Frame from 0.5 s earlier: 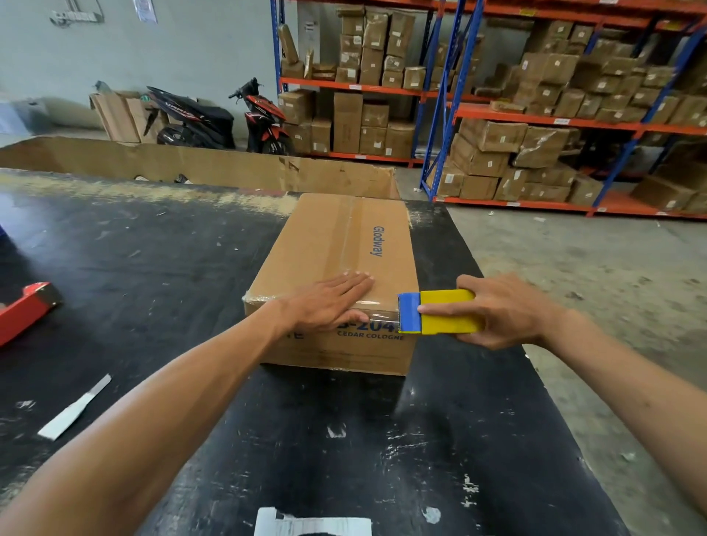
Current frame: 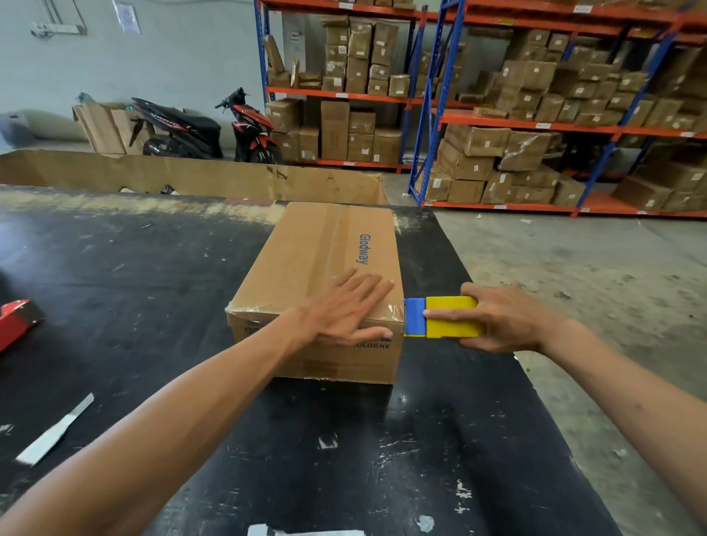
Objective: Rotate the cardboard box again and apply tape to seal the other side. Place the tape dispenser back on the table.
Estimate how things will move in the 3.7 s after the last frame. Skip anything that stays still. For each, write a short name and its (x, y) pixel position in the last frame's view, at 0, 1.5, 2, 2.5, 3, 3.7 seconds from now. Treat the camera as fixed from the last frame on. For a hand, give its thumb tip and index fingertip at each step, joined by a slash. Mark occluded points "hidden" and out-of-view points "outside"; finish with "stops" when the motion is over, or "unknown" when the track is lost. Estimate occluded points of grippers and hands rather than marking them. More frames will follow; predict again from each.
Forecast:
brown Glodway cardboard box: (323, 285) (315, 284) (319, 288) (325, 290) (340, 294) (337, 289)
yellow and blue tape dispenser: (444, 317) (449, 333) (446, 343) (399, 377) (356, 413) (342, 413)
left hand: (389, 328)/(388, 279) (405, 307)/(387, 275) (345, 324)/(344, 297) (332, 309)/(330, 279) (337, 323)/(349, 286) (325, 310)/(346, 283)
right hand: (463, 344)/(431, 308) (473, 368)/(449, 340) (435, 344)/(417, 316) (385, 375)/(371, 340) (358, 400)/(356, 390) (339, 396)/(336, 387)

